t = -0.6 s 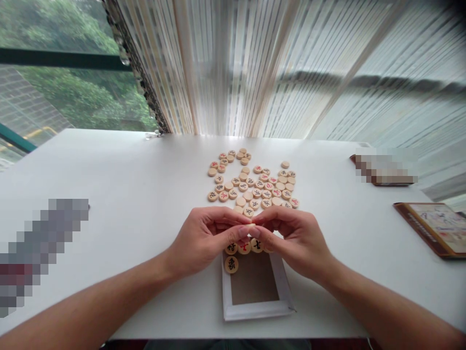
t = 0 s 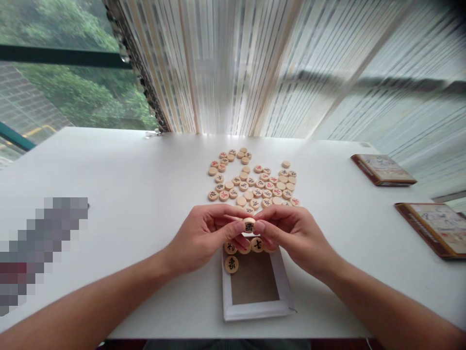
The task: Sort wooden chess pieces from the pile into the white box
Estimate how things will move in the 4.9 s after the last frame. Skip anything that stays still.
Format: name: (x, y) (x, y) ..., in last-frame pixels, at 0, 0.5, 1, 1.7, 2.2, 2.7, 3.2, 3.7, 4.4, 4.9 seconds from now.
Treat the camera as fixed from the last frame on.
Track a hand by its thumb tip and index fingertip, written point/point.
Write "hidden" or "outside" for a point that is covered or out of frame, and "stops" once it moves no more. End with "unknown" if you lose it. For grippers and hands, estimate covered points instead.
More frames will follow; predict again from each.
round wooden chess piece with black 象 character: (249, 226) (249, 222) (249, 225) (248, 229) (250, 233) (253, 240) (252, 233) (254, 240) stops
left hand: (253, 229)/(256, 220) (251, 230)/(254, 211) (253, 234)/(251, 216) (254, 248)/(248, 223) (254, 250)/(252, 228) (255, 254)/(261, 237) (253, 250)/(255, 226) (256, 253)/(262, 239) (254, 253)/(258, 232) (255, 256)/(262, 238)
right hand: (250, 233)/(254, 232) (251, 235)/(248, 224) (250, 239)/(250, 227) (249, 247)/(246, 229) (249, 258)/(249, 236) (245, 245)/(256, 250) (250, 256)/(253, 240) (245, 251)/(258, 247) (249, 265)/(258, 242) (248, 253)/(259, 251)

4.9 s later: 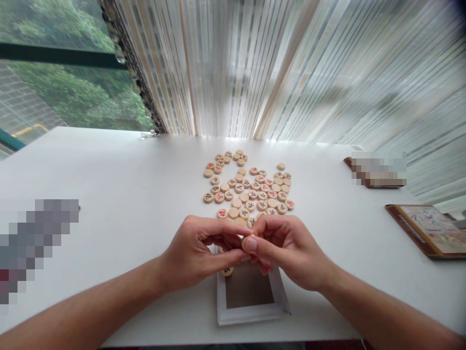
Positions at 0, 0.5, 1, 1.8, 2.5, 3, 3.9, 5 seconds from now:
round wooden chess piece with black 象 character: (249, 243) (246, 237) (244, 231) (245, 233) (245, 235) (250, 247) (249, 247) (247, 239)
left hand: (250, 258)/(257, 241) (246, 252)/(250, 232) (243, 245)/(245, 222) (244, 244)/(248, 229) (244, 251)/(250, 228) (250, 258)/(256, 246) (249, 257)/(253, 242) (240, 244)/(244, 242)
right hand: (242, 256)/(253, 253) (247, 245)/(240, 246) (249, 241)/(247, 229) (246, 239)/(241, 230) (241, 246)/(250, 251) (239, 253)/(263, 263) (241, 248)/(265, 262) (250, 249)/(245, 238)

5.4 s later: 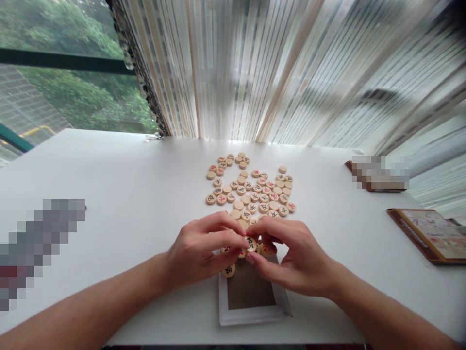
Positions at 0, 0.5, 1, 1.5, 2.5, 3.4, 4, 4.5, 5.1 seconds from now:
round wooden chess piece with black 象 character: (250, 244) (242, 256) (233, 272) (232, 272) (231, 268) stops
left hand: (241, 248)/(247, 250) (223, 224)/(238, 226) (221, 225)/(238, 226) (223, 226)/(240, 227) (224, 226)/(240, 230) (224, 225)/(238, 229) (205, 188)/(211, 187) (203, 186)/(209, 186) (220, 186)/(223, 185)
right hand: (249, 253)/(247, 245) (244, 264)/(242, 255) (235, 279)/(229, 270) (232, 278)/(229, 270) (231, 276)/(228, 274) (233, 277)/(231, 272) (260, 219)/(261, 227) (271, 194)/(273, 205) (277, 187)/(276, 197)

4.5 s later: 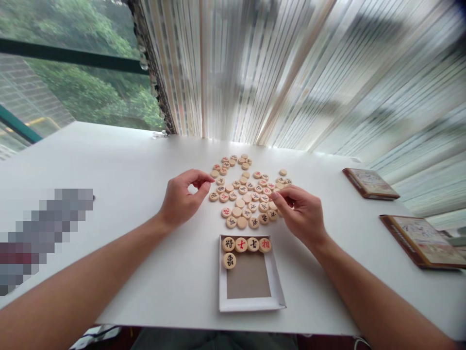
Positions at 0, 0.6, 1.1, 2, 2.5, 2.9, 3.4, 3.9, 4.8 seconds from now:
round wooden chess piece with red 馬 character: (262, 183) (262, 183) (262, 183) (262, 183) (262, 183) (262, 183) (264, 181) (262, 180) (250, 193)
left hand: (208, 183)/(213, 183) (224, 183)/(226, 183) (226, 175)/(233, 174) (224, 180)/(232, 180) (222, 173)/(229, 174) (222, 174)/(228, 174) (222, 174)/(228, 174) (222, 174)/(229, 174) (247, 191)/(246, 192)
right hand: (272, 193)/(272, 204) (277, 188)/(275, 197) (286, 179)/(283, 187) (276, 170)/(273, 171) (274, 163)/(272, 166) (281, 179)/(279, 180) (263, 182)/(261, 183) (262, 182)/(262, 182) (248, 201)/(249, 188)

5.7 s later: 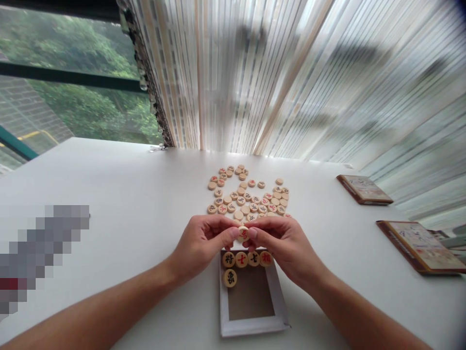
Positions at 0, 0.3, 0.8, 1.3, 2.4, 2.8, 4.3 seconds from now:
round wooden chess piece with red 馬 character: (243, 232) (244, 234) (245, 234) (244, 235) (245, 231) (246, 237) (249, 242)
left hand: (247, 234)/(248, 235) (247, 235)/(247, 236) (246, 238)/(247, 234) (248, 238)/(248, 234) (251, 243)/(251, 222) (250, 247)/(249, 228) (248, 250)/(254, 234)
right hand: (246, 236)/(244, 230) (245, 237)/(244, 229) (244, 242)/(247, 231) (242, 245)/(247, 233) (247, 237)/(241, 223) (244, 255)/(241, 230) (247, 241)/(245, 248)

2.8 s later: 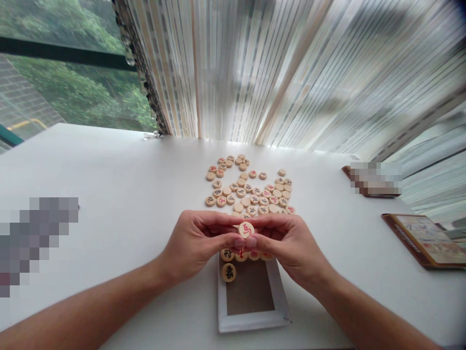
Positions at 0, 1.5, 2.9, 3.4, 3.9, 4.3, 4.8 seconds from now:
round wooden chess piece with red 馬 character: (246, 231) (249, 237) (251, 237) (252, 241) (251, 240) (249, 232) (246, 227)
left hand: (250, 243)/(249, 222) (248, 245)/(255, 228) (249, 247)/(256, 229) (249, 249)/(259, 235) (250, 250)/(260, 234) (246, 242)/(254, 227) (245, 240)/(246, 220)
right hand: (244, 252)/(240, 224) (248, 236)/(245, 243) (250, 235)/(246, 238) (244, 259)/(252, 243) (246, 247)/(247, 245) (246, 254)/(244, 234) (250, 239)/(247, 221)

